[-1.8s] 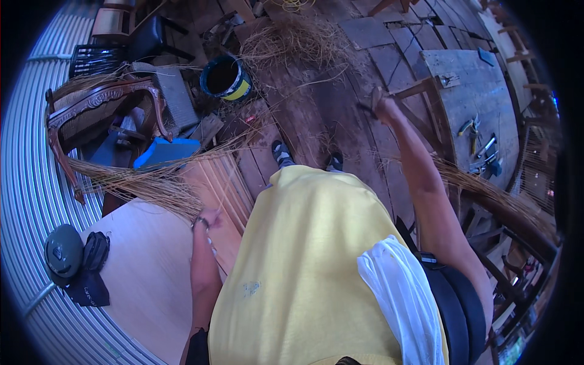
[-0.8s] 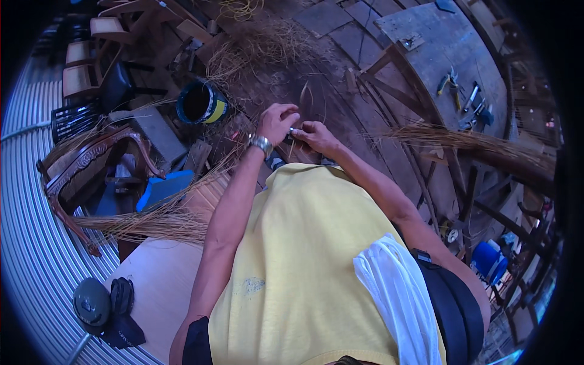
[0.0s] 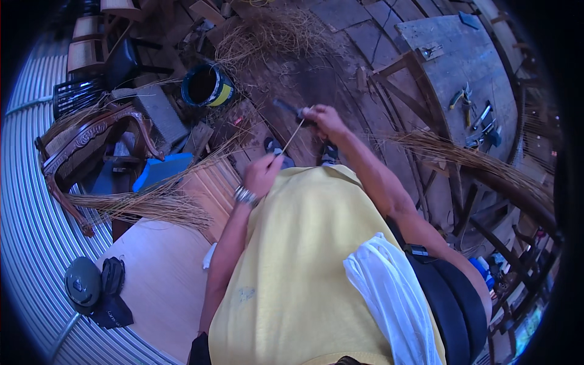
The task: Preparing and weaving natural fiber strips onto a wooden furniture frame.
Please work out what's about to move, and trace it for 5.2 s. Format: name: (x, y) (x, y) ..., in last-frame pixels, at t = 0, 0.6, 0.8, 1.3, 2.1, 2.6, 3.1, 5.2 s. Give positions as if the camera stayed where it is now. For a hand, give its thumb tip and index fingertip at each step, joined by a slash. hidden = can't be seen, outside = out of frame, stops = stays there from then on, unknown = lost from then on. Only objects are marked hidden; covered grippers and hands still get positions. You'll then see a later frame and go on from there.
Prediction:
black metal spokeshave: (300, 114) (305, 114) (281, 130) (330, 70) (348, 76) (293, 111) (327, 90) (378, 249)
single thin fiber strip: (294, 135) (312, 104) (285, 133) (289, 148) (289, 147) (297, 123) (302, 129) hidden
left hand: (277, 160)/(271, 167) (252, 171)/(249, 164) (276, 146)/(279, 151) (216, 280)/(214, 280) (231, 217)/(228, 219) (256, 196)/(247, 187) (251, 189)/(251, 196) unknown
right hand: (309, 108)/(313, 116) (309, 110)/(312, 117) (284, 126)/(288, 133) (334, 65)/(338, 74) (351, 72)/(354, 81) (296, 106)/(302, 111) (333, 81)/(334, 90) (383, 250)/(379, 255)

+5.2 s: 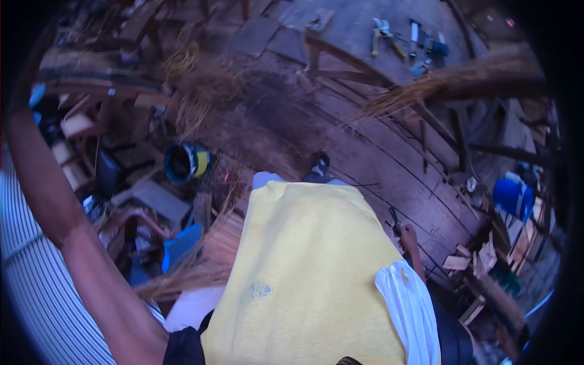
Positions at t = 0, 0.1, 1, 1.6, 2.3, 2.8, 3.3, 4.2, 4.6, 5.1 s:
black metal spokeshave: (397, 226) (395, 228) (355, 233) (341, 228) (325, 222) (336, 230) (345, 238) (335, 263) (345, 200) (251, 134)
long bundle of fiber strips: (438, 82) (438, 82) (438, 82) (438, 82) (495, 76) (476, 60) (440, 59) (434, 78) (432, 72) (432, 72)
right hand: (402, 225)/(401, 231) (401, 225)/(399, 231) (359, 235)/(353, 239) (306, 214)/(298, 217) (327, 225)/(319, 229) (318, 222)/(311, 225) (349, 242)/(342, 247) (337, 273)/(331, 278) (349, 203)/(353, 207) (257, 136)/(266, 125)

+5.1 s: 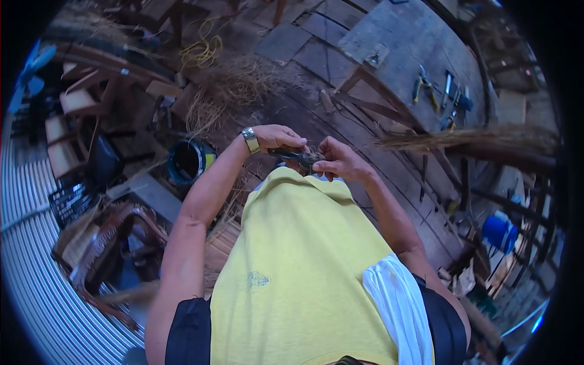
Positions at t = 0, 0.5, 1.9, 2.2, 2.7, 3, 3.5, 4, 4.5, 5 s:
black metal spokeshave: (306, 160) (299, 167) (287, 179) (285, 174) (294, 170) (296, 181) (295, 186) (311, 161) (310, 168) (309, 176)
left hand: (305, 142)/(308, 155) (291, 158)/(297, 154) (284, 176)/(280, 176) (290, 175)/(283, 168) (295, 177)/(290, 163) (298, 185)/(294, 175) (299, 191)/(297, 183) (237, 206)/(224, 199) (153, 294)/(155, 295) (148, 289)/(149, 285)
right hand: (316, 166)/(322, 154) (311, 172)/(299, 147) (297, 179)/(285, 153) (294, 177)/(287, 154) (292, 166)/(297, 166) (294, 180)/(298, 178) (299, 185)/(302, 184) (314, 161)/(323, 159) (329, 164)/(340, 162) (312, 176)/(324, 174)

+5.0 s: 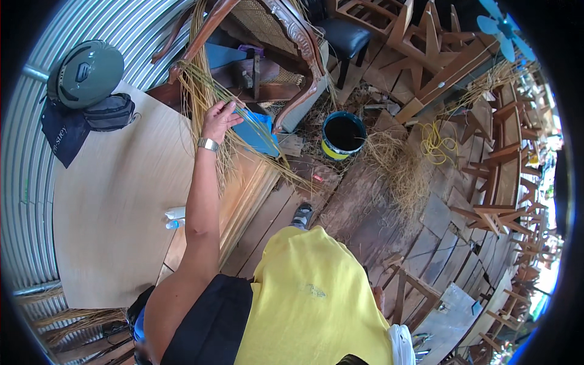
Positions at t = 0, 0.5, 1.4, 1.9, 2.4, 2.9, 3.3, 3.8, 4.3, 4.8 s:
black metal spokeshave: (370, 281) (374, 280) (379, 267) (382, 258) (343, 259) (401, 272) (404, 263) (378, 249) (399, 272) (390, 280)
single thin fiber strip: hidden hidden hidden (251, 113) (350, 227) (341, 237) (371, 256) (361, 259) (364, 263) (368, 268)
left hand: (233, 103)/(236, 103) (228, 105)/(235, 101) (220, 102)/(223, 101) (283, 159)/(284, 155) (357, 267)/(356, 264) (321, 244)/(316, 245) (327, 240)/(322, 239) (345, 254)/(339, 254) (319, 241)/(310, 242) (344, 240)/(332, 240)
right hand: (372, 285)/(372, 292) (376, 284)/(378, 290) (374, 290)/(375, 296) (383, 261)/(384, 267) (348, 244)/(352, 244) (403, 274)/(400, 278) (406, 263)/(400, 267) (385, 255)/(379, 257) (405, 271)/(398, 274) (397, 280)/(391, 283)

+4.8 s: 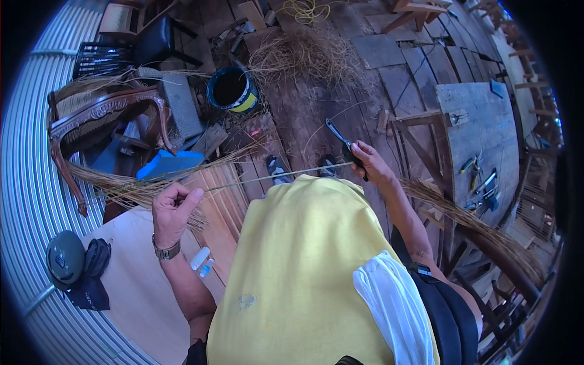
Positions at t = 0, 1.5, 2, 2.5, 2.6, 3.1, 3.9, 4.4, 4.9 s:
black metal spokeshave: (349, 151) (454, 48) (388, 123) (345, 134) (335, 141) (320, 142) (302, 132) (376, 109) (299, 127)
single thin fiber strip: (278, 175) (218, 225) (236, 206) (325, 107) (333, 106) (340, 121) (316, 130) (312, 150) (311, 122)
left hand: (198, 191)/(191, 201) (178, 257)/(180, 255) (231, 171)/(230, 179) (335, 96)/(332, 95) (344, 90)/(341, 90) (356, 94)/(354, 89) (308, 138)/(299, 149) (223, 202)/(220, 213) (283, 141)/(282, 145)
right hand: (355, 144)/(354, 152) (458, 52)/(451, 52) (392, 122)/(395, 120) (349, 139)/(350, 143) (342, 145)/(343, 150) (326, 143)/(329, 149) (308, 131)/(310, 141) (376, 110)/(375, 120) (304, 122)/(307, 132)

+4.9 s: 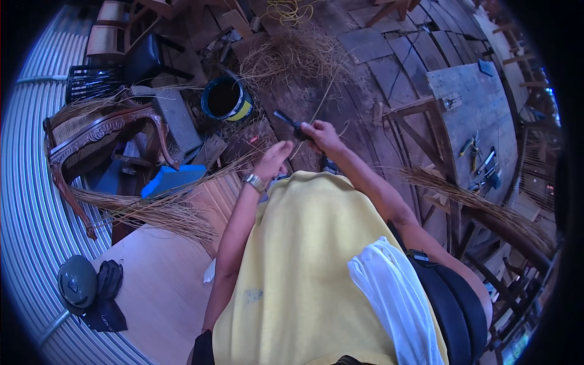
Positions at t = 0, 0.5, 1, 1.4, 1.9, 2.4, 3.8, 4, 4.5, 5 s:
black metal spokeshave: (299, 130) (353, 87) (298, 133) (333, 102) (299, 130) (337, 110) (339, 100) (278, 151) (428, 238) (407, 275)
single thin fiber strip: (310, 123) (291, 148) (300, 144) (299, 145) (309, 119) (302, 152) (216, 273) (298, 138) (290, 182) (288, 158)
left hand: (285, 145)/(284, 149) (210, 232)/(212, 236) (278, 161)/(274, 157) (258, 188)/(258, 195) (260, 183)/(255, 180) (257, 194)/(257, 203) (232, 239)/(231, 243) (277, 179)/(274, 179) (177, 142)/(172, 144) (168, 63)/(159, 72)
right hand: (303, 125)/(307, 134) (354, 85)/(355, 94) (300, 127)/(304, 135) (338, 96)/(341, 106) (302, 124)/(306, 132) (339, 110)/(341, 119) (341, 96)/(346, 102) (287, 146)/(291, 148) (430, 232)/(431, 236) (411, 273)/(408, 278)

